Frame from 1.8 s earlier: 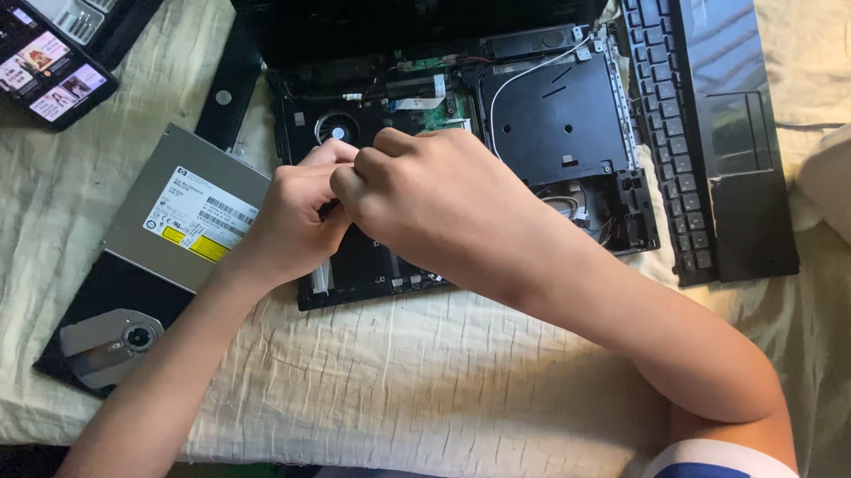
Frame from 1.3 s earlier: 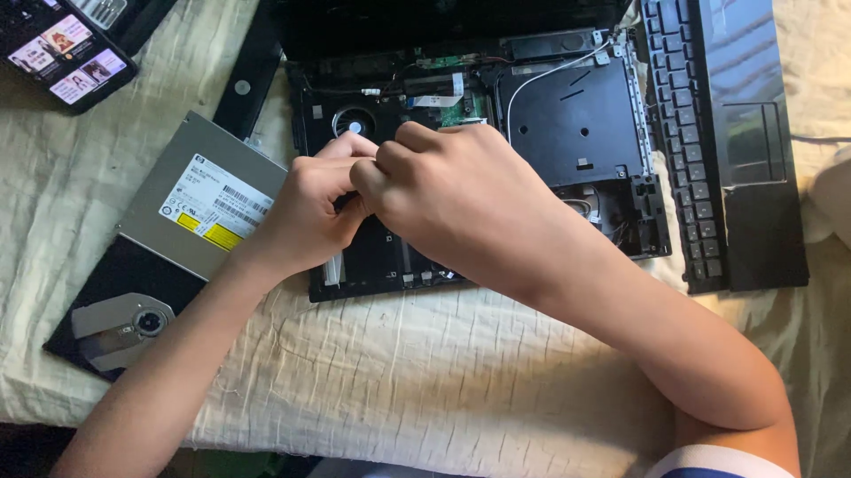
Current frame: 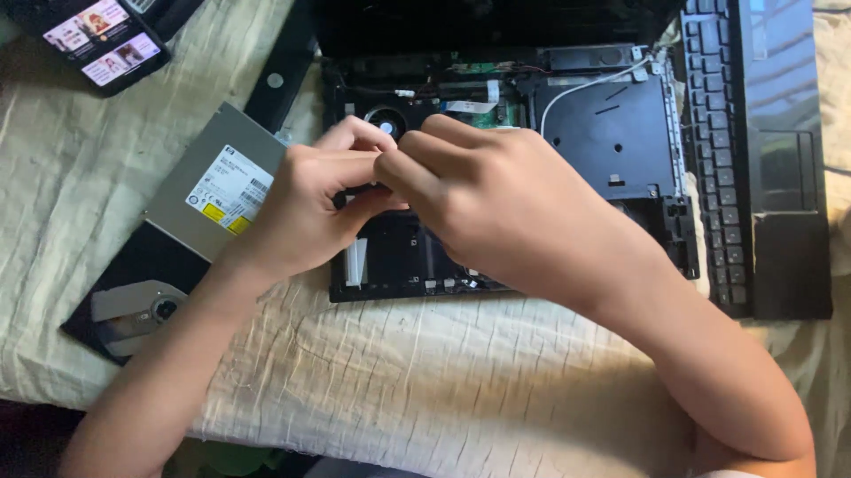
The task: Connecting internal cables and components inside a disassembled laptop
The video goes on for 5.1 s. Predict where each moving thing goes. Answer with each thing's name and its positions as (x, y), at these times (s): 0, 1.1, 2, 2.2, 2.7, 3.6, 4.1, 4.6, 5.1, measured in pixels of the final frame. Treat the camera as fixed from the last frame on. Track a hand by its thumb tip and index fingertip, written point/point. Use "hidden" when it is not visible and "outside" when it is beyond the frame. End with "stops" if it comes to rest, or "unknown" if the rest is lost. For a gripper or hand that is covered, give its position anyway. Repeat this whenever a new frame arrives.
small white screwdriver: hidden hidden hidden (372, 182) hidden hidden hidden hidden (391, 180)
left hand: (398, 201)/(406, 187) (373, 209)/(396, 189) (380, 207)/(393, 180) (375, 212)/(384, 200) (377, 219)/(391, 178) (389, 208)/(383, 185) (377, 214)/(406, 193) (392, 218)/(387, 172) (389, 214)/(398, 192)
right hand: (412, 189)/(406, 174) (385, 186)/(380, 184) (337, 185)/(402, 189) (361, 201)/(361, 185) (383, 186)/(370, 165) (357, 185)/(389, 175) (396, 187)/(389, 185) (365, 180)/(387, 174) (359, 188)/(396, 179)

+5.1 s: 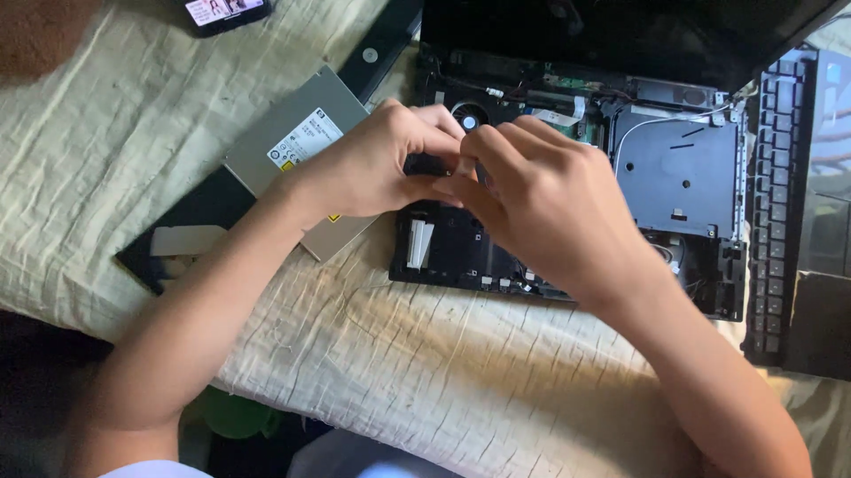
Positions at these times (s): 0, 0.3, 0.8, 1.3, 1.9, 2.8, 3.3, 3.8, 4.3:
small white screwdriver: (469, 169) hidden hidden hidden (460, 179) (466, 149) (467, 151) (472, 145) (474, 143)
left hand: (454, 201)/(470, 182) (451, 201)/(470, 187) (452, 205)/(474, 168) (450, 189)/(473, 169) (445, 199)/(476, 184) (471, 181)/(479, 149) (455, 183)/(467, 153) (457, 176)/(466, 156) (453, 169)/(467, 155)
right hand: (441, 170)/(482, 168) (457, 185)/(441, 143) (465, 164)/(474, 164) (452, 138)/(487, 187) (497, 186)/(468, 170) (493, 143)/(492, 129) (477, 157)/(465, 142) (482, 149)/(470, 133) (465, 148)/(469, 137)

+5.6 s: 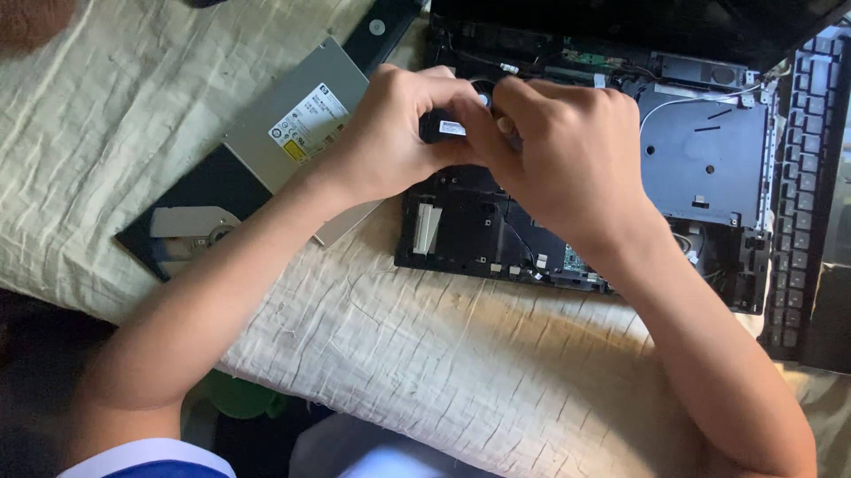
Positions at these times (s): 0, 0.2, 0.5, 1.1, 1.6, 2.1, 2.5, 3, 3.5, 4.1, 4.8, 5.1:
small white screwdriver: (504, 126) (481, 130) (479, 132) (478, 134) (477, 135) hidden hidden hidden hidden hidden hidden (461, 138)
left hand: (485, 160)/(487, 130) (479, 154)/(482, 133) (479, 157)/(489, 150) (480, 162)/(492, 125) (473, 156)/(494, 145) (475, 176)/(472, 134) (472, 147)/(483, 122) (467, 156)/(483, 150) (462, 149)/(470, 136) (481, 192)/(482, 148) (469, 154)/(450, 160) (462, 155)/(439, 156)
right hand: (472, 87)/(522, 143) (472, 130)/(488, 118) (496, 120)/(497, 136) (470, 99)/(512, 128) (501, 126)/(486, 128) (468, 104)/(495, 130) (436, 114)/(500, 123) (487, 125)/(493, 137) (467, 105)/(505, 158) (490, 120)/(508, 147) (474, 132)/(502, 151) (477, 179)/(493, 180)

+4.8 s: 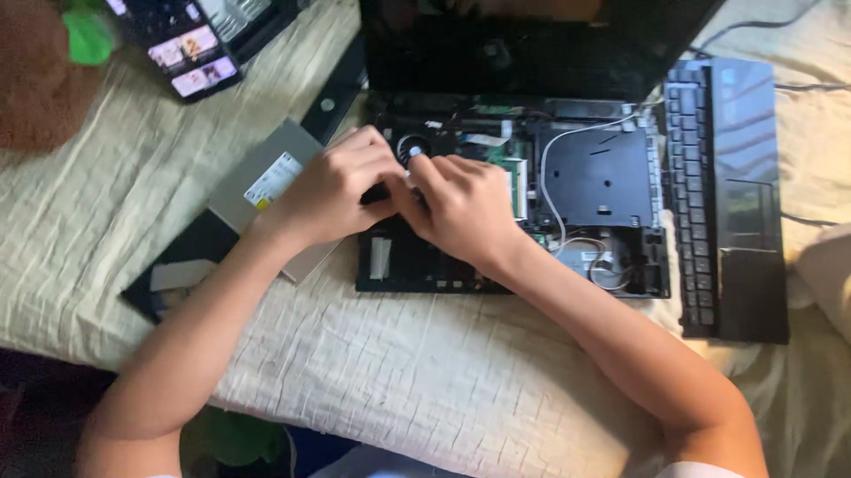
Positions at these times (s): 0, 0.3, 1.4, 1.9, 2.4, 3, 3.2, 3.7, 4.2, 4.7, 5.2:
small white screwdriver: hidden (400, 180) (403, 179) (416, 197) (420, 193) (418, 186) (419, 190) (420, 190) (413, 191) (512, 205) (618, 192)
left hand: (408, 191)/(392, 196) (403, 193)/(383, 195) (407, 193)/(397, 190) (415, 203)/(412, 198) (420, 205)/(407, 211) (414, 199)/(410, 193) (417, 200)/(412, 197) (418, 205)/(409, 204) (414, 207)/(406, 203) (511, 224)/(496, 224) (600, 213)/(571, 208)
right hand: (400, 171)/(422, 183) (409, 206)/(426, 208) outside/(392, 461) outside (427, 342)/(473, 353) (397, 419)/(337, 423) (397, 457)/(427, 446) outside (423, 469)/(461, 465) (644, 199)/(665, 199) (645, 175)/(660, 171)

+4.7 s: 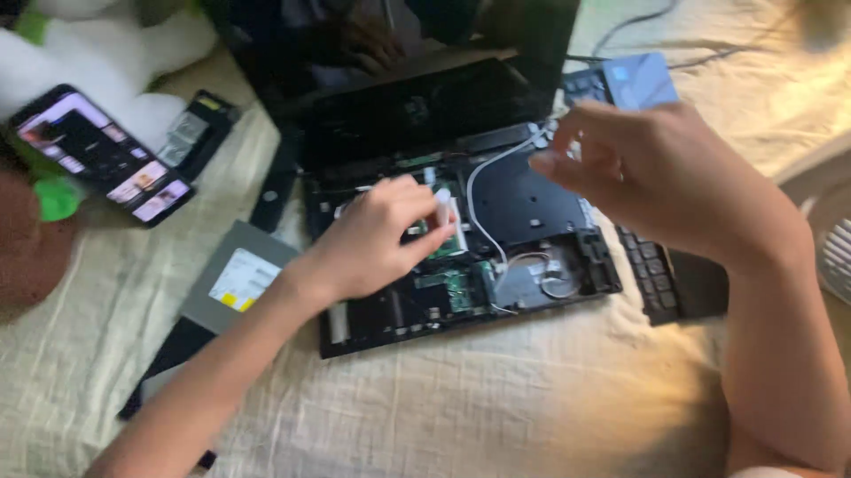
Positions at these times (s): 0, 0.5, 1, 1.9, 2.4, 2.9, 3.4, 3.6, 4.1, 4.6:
small white screwdriver: (443, 208) (529, 170) (510, 173) (489, 204) (506, 203) (491, 212) (491, 208) (494, 206) (492, 208) (487, 211)
left hand: (447, 225)/(435, 230) (525, 193)/(498, 197) (458, 161)/(465, 145) (479, 224)/(493, 207) (472, 222)/(479, 215) (476, 222)/(485, 216) (481, 232)/(489, 215) (484, 227)/(490, 212) (483, 226)/(499, 209) (482, 225)/(488, 209)
right hand: (547, 169)/(569, 163) (542, 148)/(551, 141) (520, 169)/(526, 152) (497, 203)/(497, 189) (491, 203)/(529, 202) (506, 201)/(502, 193) (502, 210)/(503, 191) (497, 217)/(511, 198) (501, 212)/(501, 192) (533, 216)/(492, 201)

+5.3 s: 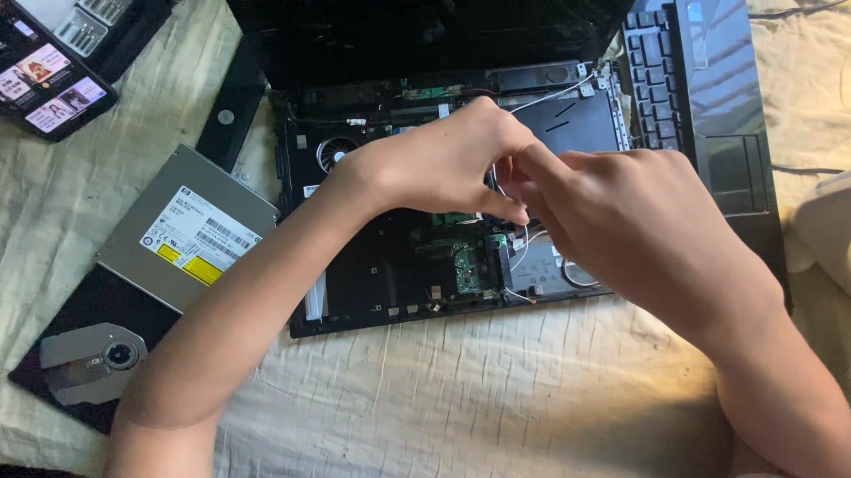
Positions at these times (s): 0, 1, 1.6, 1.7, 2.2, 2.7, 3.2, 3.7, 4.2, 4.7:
small white screwdriver: hidden (501, 208) (500, 195) (500, 193) (500, 182) (522, 112) (527, 101) (519, 110) (514, 120) (510, 117)
left hand: (514, 230)/(553, 191) (403, 166)/(426, 126) (382, 143)/(411, 85) (366, 135)/(415, 108) (366, 141)/(403, 98) (369, 136)/(394, 100) (358, 132)/(379, 109) (405, 177)/(423, 135) (407, 175)/(417, 125) (403, 172)/(414, 124)
right hand: (529, 191)/(532, 160) (496, 197)/(554, 202) (524, 200)/(513, 174) (534, 205)/(513, 170) (533, 201)/(509, 163) (535, 107)/(534, 106) (498, 107)/(515, 87) (495, 115)/(504, 92) (495, 112)/(502, 104) (490, 114)/(503, 85)

